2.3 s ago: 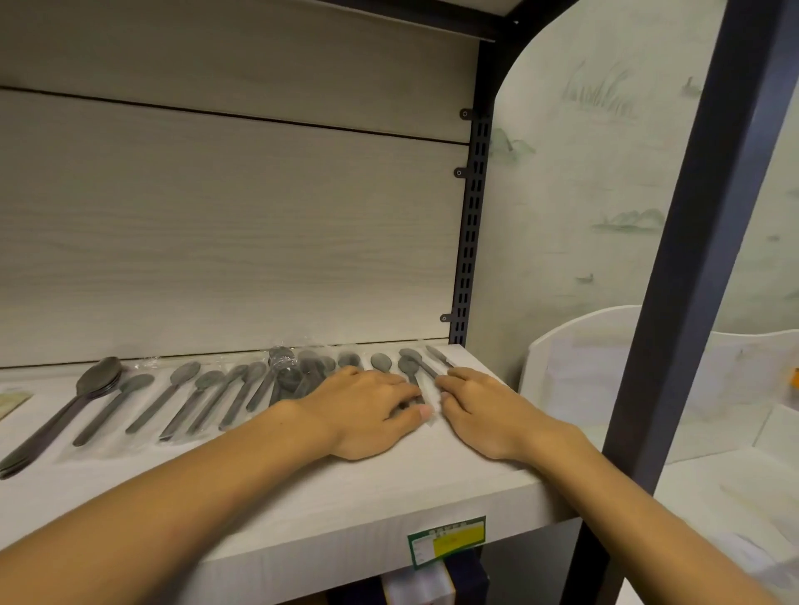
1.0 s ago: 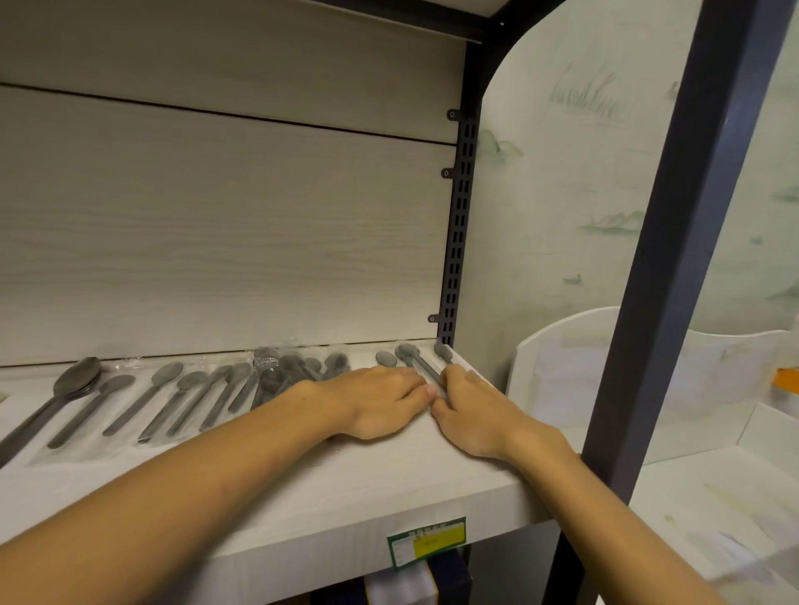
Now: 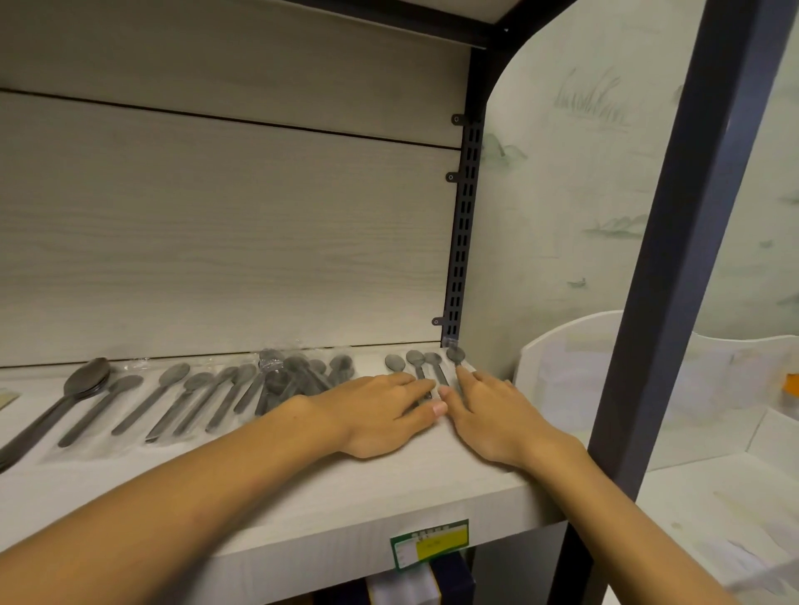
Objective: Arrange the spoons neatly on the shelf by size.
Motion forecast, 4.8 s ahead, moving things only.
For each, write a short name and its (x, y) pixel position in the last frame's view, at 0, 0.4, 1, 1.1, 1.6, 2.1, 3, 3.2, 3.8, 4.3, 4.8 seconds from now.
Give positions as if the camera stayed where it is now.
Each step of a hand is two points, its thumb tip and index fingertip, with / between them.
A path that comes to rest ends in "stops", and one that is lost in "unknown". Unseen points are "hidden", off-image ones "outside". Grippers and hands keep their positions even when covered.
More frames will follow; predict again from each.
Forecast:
small wrapped grey spoon: hidden hidden hidden hidden (346, 380) (379, 367) (381, 378) stops
small wrapped grey spoon: hidden hidden hidden hidden (355, 376) (389, 363) (388, 360) (420, 363) (468, 405) (483, 409) (483, 409)
small wrapped grey spoon: hidden hidden hidden hidden hidden (324, 382) (324, 382) (324, 382) hidden hidden (344, 371)
left hand: (444, 406)/(439, 391) (449, 413)/(447, 391) (425, 407)/(422, 385) (392, 402)/(393, 382) (292, 421)/(285, 430) (321, 427)/(336, 403) (310, 427)/(332, 409) (331, 430)/(342, 405) (382, 423)/(371, 410) (308, 408)/(314, 404) (314, 419)/(309, 399)
right hand: (442, 386)/(454, 388) (448, 386)/(446, 382) (436, 386)/(435, 376) (413, 387)/(411, 364) (343, 422)/(355, 428) (356, 407)/(373, 401) (381, 374)/(378, 372) (417, 391)/(412, 374) (473, 436)/(468, 423) (322, 393)/(326, 379) (348, 403)/(335, 402)

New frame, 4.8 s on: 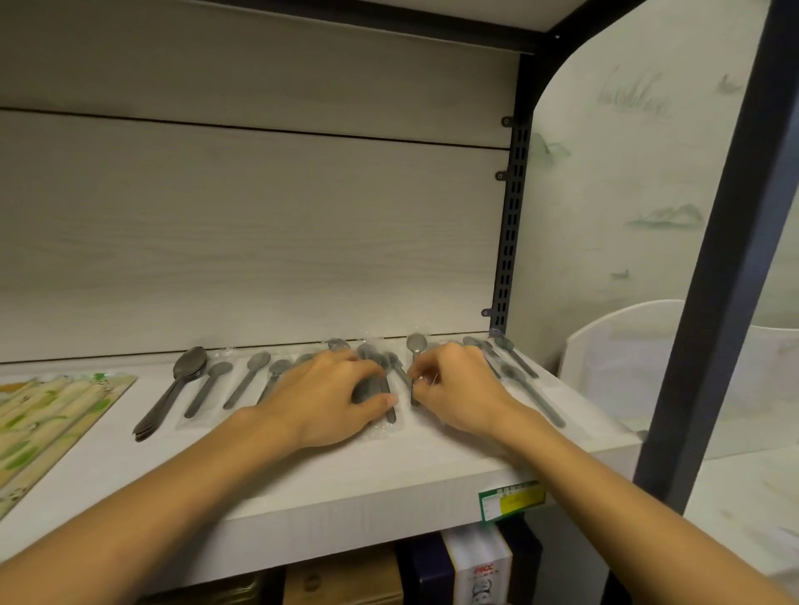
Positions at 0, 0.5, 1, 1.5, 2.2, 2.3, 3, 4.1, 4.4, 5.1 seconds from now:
small wrapped grey spoon: (416, 354) (513, 391) (508, 394) (511, 387) (532, 389) (536, 389) (542, 398) stops
small wrapped grey spoon: hidden hidden (411, 375) (437, 359) (494, 394) (499, 394) stops
small wrapped grey spoon: hidden hidden hidden hidden (416, 387) (416, 387) (395, 382) (480, 395) hidden hidden
small wrapped grey spoon: hidden hidden hidden hidden (414, 378) (414, 378) (414, 378) (414, 378) (414, 378) (436, 418)
small wrapped grey spoon: hidden hidden hidden hidden hidden hidden hidden hidden (391, 376) (406, 406)
left hand: (397, 395)/(386, 379) (413, 401)/(399, 389) (421, 397)/(429, 391) (481, 392)/(474, 385) (543, 420)/(535, 429) (548, 425)/(541, 422) (365, 405)/(364, 390) (417, 404)/(418, 394) (414, 406)/(416, 397) (432, 438)/(434, 420)
right hand: (422, 382)/(408, 382) (530, 405)/(517, 408) (526, 410)/(511, 405) (527, 408)/(514, 421) (559, 418)/(544, 440) (564, 421)/(542, 435) (398, 374)/(391, 355) (478, 418)/(473, 404) (434, 397)/(430, 379) (456, 418)/(435, 415)

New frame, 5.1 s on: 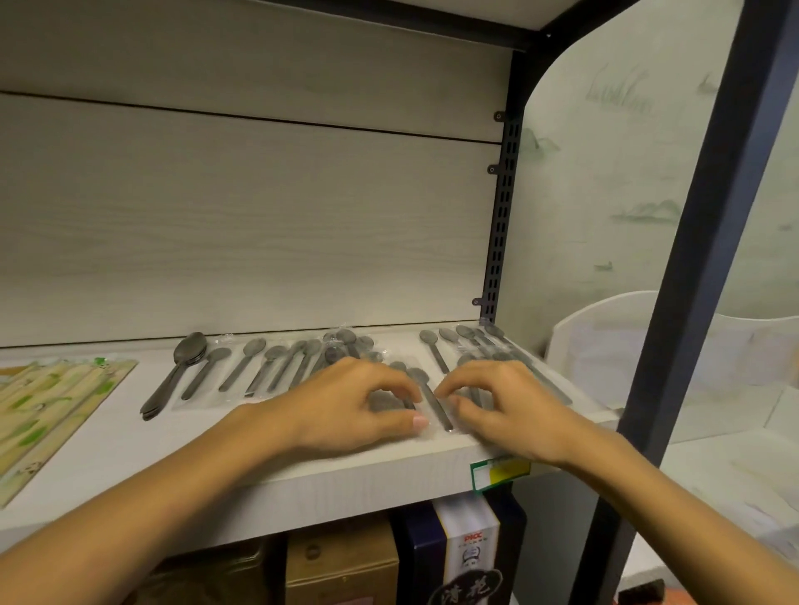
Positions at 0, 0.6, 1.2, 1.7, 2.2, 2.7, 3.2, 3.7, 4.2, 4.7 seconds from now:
small wrapped grey spoon: (431, 398) (436, 392) (438, 380) (445, 401) stops
small wrapped grey spoon: (403, 385) (412, 400) (420, 386) (419, 404) stops
small wrapped grey spoon: hidden (355, 352) (355, 352) (353, 347) (367, 306) (399, 337) (397, 338) stops
small wrapped grey spoon: hidden hidden hidden hidden hidden hidden hidden (342, 374) (350, 361) (353, 387)
left hand: (428, 414)/(429, 399) (444, 424)/(444, 414) (458, 416)/(465, 401) (350, 380)/(342, 373) (364, 377)/(351, 363) (355, 371)/(355, 377) (356, 372)/(356, 375) (302, 344)/(300, 345) (314, 351)/(314, 348) (326, 369)/(321, 378)
right hand: (449, 397)/(430, 395) (459, 413)/(447, 406) (465, 405)/(456, 403) (357, 364)/(361, 356) (384, 323)/(379, 320) (396, 344)/(397, 339) (371, 353)/(368, 346) (332, 369)/(344, 383) (324, 382)/(337, 384) (347, 380)/(365, 386)

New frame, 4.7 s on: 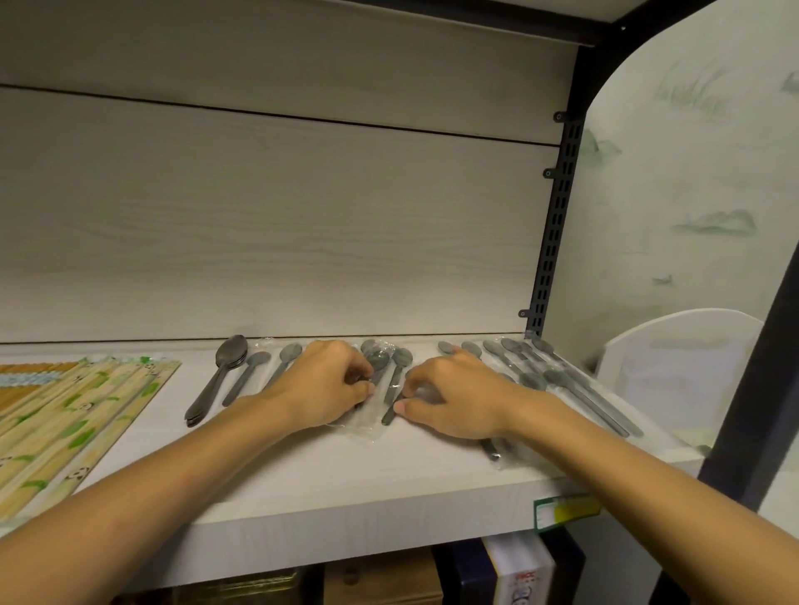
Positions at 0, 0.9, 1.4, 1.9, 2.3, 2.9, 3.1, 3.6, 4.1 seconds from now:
small wrapped grey spoon: (396, 375) (410, 358) (428, 362) (431, 357) (428, 358) stops
small wrapped grey spoon: (399, 403) (414, 420) (428, 417) (450, 422) (426, 408) stops
small wrapped grey spoon: hidden hidden hidden hidden (355, 385) (376, 401) (391, 409) (411, 412) (399, 426)
small wrapped grey spoon: hidden hidden hidden hidden hidden (372, 370) (371, 377) (375, 400) (356, 421)
left hand: (371, 381)/(365, 390) (392, 387)/(397, 382) (418, 438)/(438, 429) (466, 442)/(467, 416) (342, 381)/(355, 384) (366, 381)/(365, 385) (383, 388)/(385, 381) (383, 405)/(388, 399) (366, 445)/(374, 420)
right hand: (394, 396)/(412, 403) (410, 365)/(414, 377) (428, 363)/(420, 365) (429, 364)/(423, 357) (391, 381)/(375, 369) (371, 423)/(357, 413) (392, 429)/(375, 425) (413, 435)/(402, 434) (404, 448)/(386, 441)

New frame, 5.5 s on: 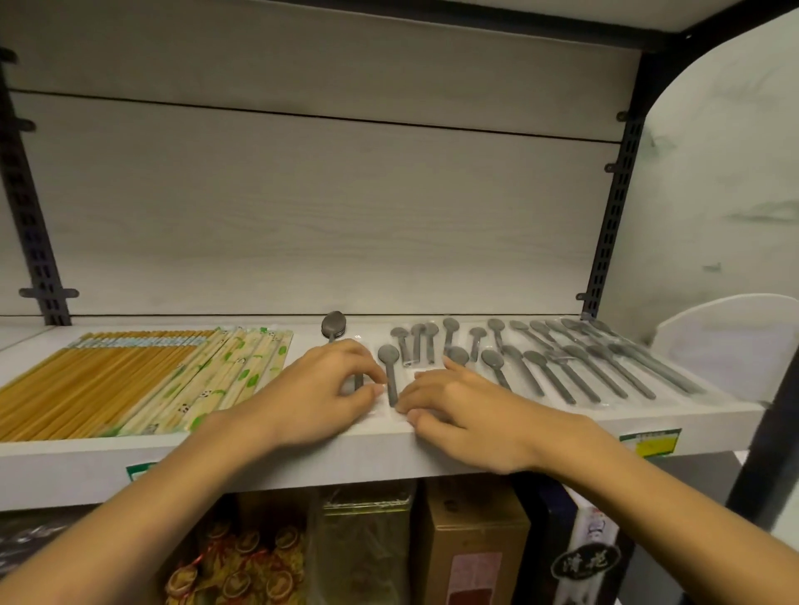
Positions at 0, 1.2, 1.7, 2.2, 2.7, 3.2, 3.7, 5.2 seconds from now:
small wrapped grey spoon: hidden (406, 359) (441, 375) (453, 385) stops
small wrapped grey spoon: (357, 372) (364, 364) (411, 381) (424, 375) (431, 383) (431, 383) (431, 383) (444, 372)
left hand: (386, 383)/(395, 379) (366, 361)/(366, 373) (436, 392)/(437, 401) (437, 401)/(438, 404) (442, 340)/(439, 344) (442, 334)/(452, 337) (441, 343)/(459, 331) (460, 400)/(465, 382)
right hand: (408, 405)/(391, 404) (432, 358)/(417, 360) (447, 415)/(429, 403) (466, 409)/(451, 410) (466, 330)/(458, 333) (454, 331)/(454, 340) (454, 334)/(444, 345) (516, 384)/(483, 371)

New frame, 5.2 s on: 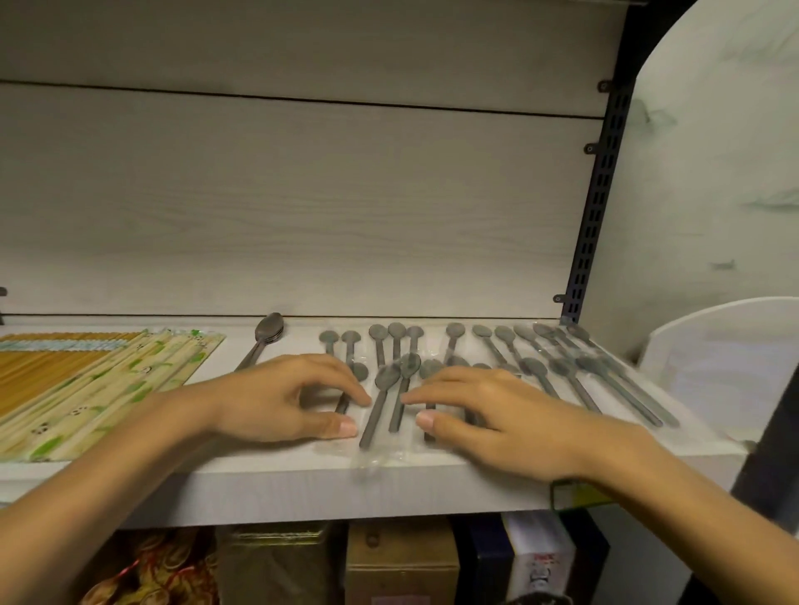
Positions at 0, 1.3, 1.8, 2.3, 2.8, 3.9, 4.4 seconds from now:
small wrapped grey spoon: (403, 392) (398, 402) (397, 395) (396, 388) (395, 381) (437, 388) (437, 388)
small wrapped grey spoon: (348, 393) hidden (300, 393) (289, 388) (296, 359) (365, 386) hidden
left hand: (358, 428)/(377, 404) (353, 397)/(364, 393) (321, 414)/(330, 402) (314, 410)/(312, 409) (311, 372)/(313, 380) (389, 421)/(387, 398) (437, 369)/(422, 366)
right hand: (418, 414)/(395, 393) (373, 407)/(352, 383) (368, 405)/(355, 405) (371, 394)/(353, 369) (384, 407)/(383, 409) (428, 439)/(418, 421) (475, 355)/(478, 334)

